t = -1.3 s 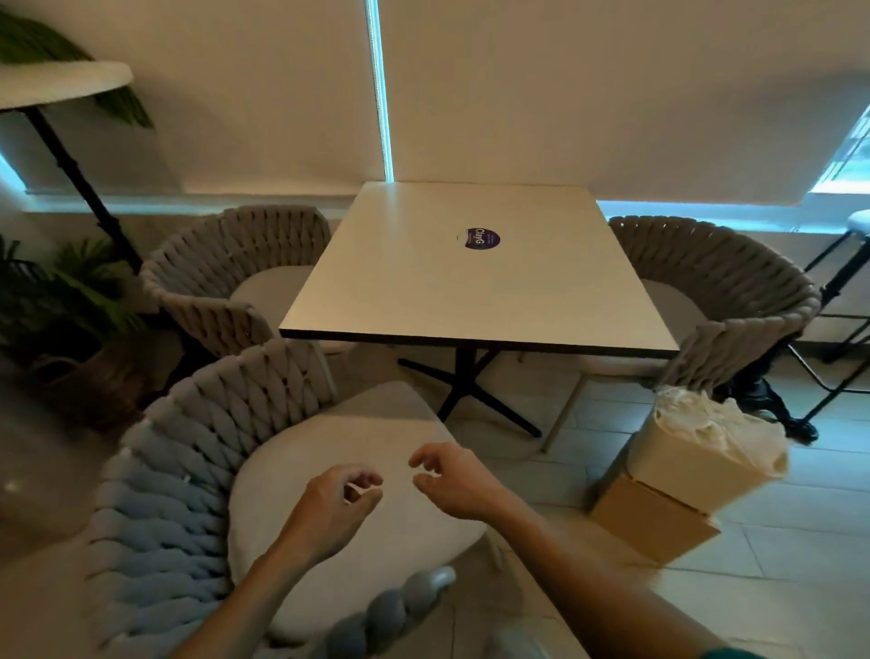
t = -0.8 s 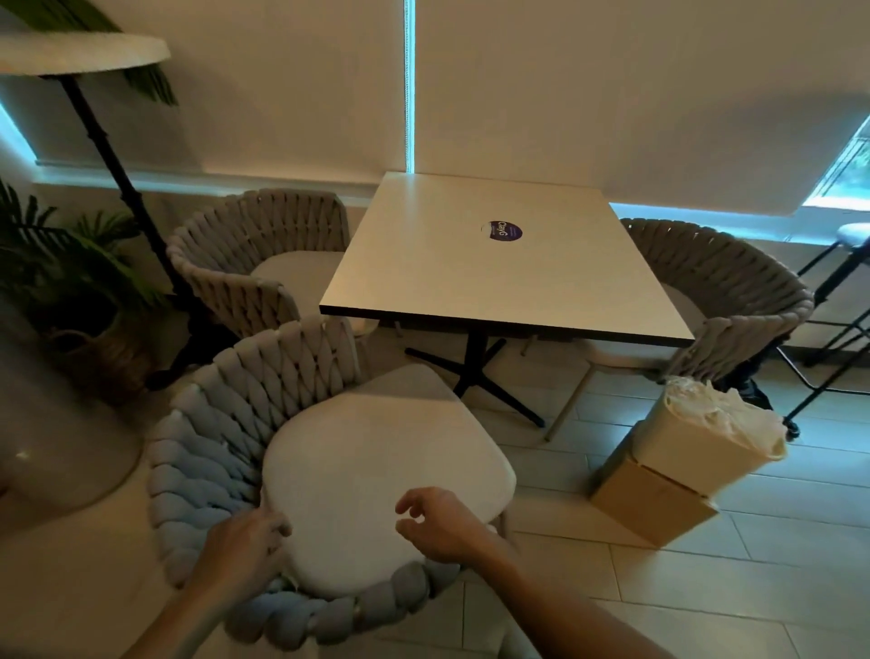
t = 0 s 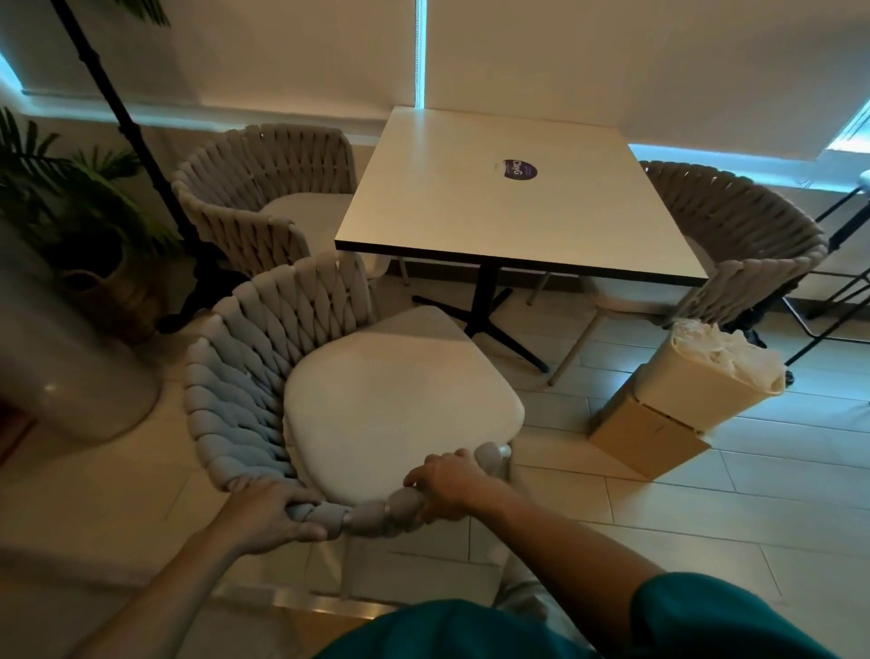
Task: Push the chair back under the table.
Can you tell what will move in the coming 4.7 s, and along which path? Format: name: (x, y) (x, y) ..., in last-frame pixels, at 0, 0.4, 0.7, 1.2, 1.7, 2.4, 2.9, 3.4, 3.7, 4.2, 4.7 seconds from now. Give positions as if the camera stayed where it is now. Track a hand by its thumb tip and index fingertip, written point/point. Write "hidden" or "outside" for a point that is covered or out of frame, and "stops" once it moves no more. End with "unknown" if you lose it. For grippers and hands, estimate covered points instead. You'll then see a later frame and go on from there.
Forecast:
gray woven armchair: (381, 408) (385, 407) (406, 407) (405, 404) (419, 406) (467, 409) (464, 411) (474, 422) (486, 429) (496, 434) (500, 440)
left hand: (333, 527)/(327, 490) (350, 528)/(339, 496) (412, 532)/(394, 501) (310, 512)/(313, 469) (347, 516)/(334, 484) (462, 534)/(441, 489) (420, 512)/(393, 470) (466, 536)/(425, 502) (517, 551)/(465, 524) (492, 551)/(447, 514) (522, 561)/(468, 532)
right hand: (418, 514)/(406, 479) (431, 513)/(423, 480) (493, 494)/(476, 474) (379, 559)/(379, 493) (426, 543)/(405, 510) (527, 570)/(501, 497) (484, 552)/(477, 515) (540, 565)/(523, 530) (587, 570)/(563, 533) (579, 582)/(580, 530) (608, 585)/(604, 539)

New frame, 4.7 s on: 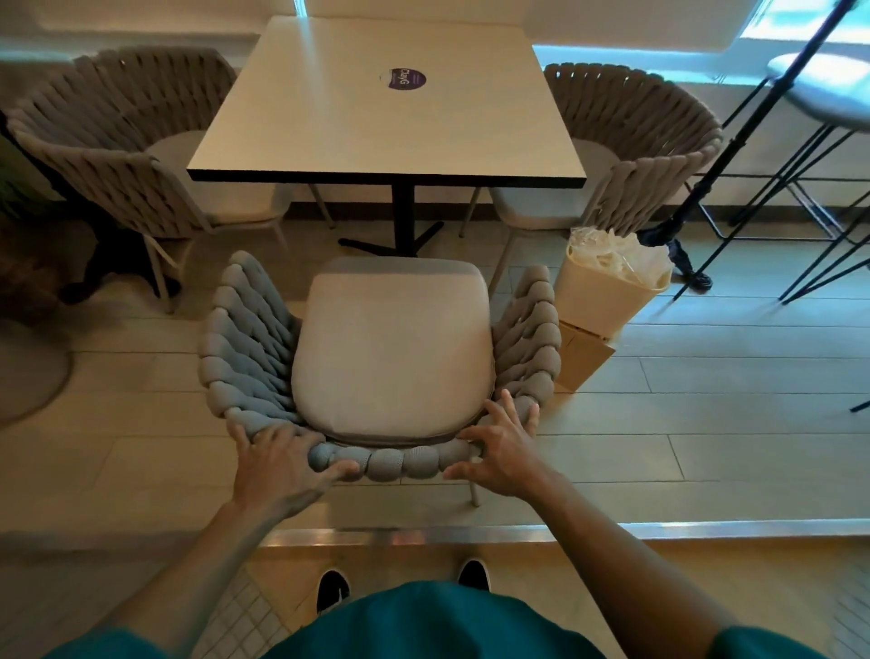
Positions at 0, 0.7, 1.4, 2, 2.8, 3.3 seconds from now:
gray woven armchair: (390, 363) (390, 345) (392, 312) (393, 293) (389, 277) (407, 276)
left hand: (353, 459)/(321, 444) (363, 432)/(343, 418) (369, 389)/(348, 375) (370, 363)/(351, 351) (368, 342)/(349, 334) (379, 337)/(359, 336)
right hand: (445, 470)/(457, 433) (449, 442)/(461, 409) (451, 396)/(461, 371) (449, 374)/(460, 351) (440, 354)/(450, 332) (466, 333)/(464, 318)

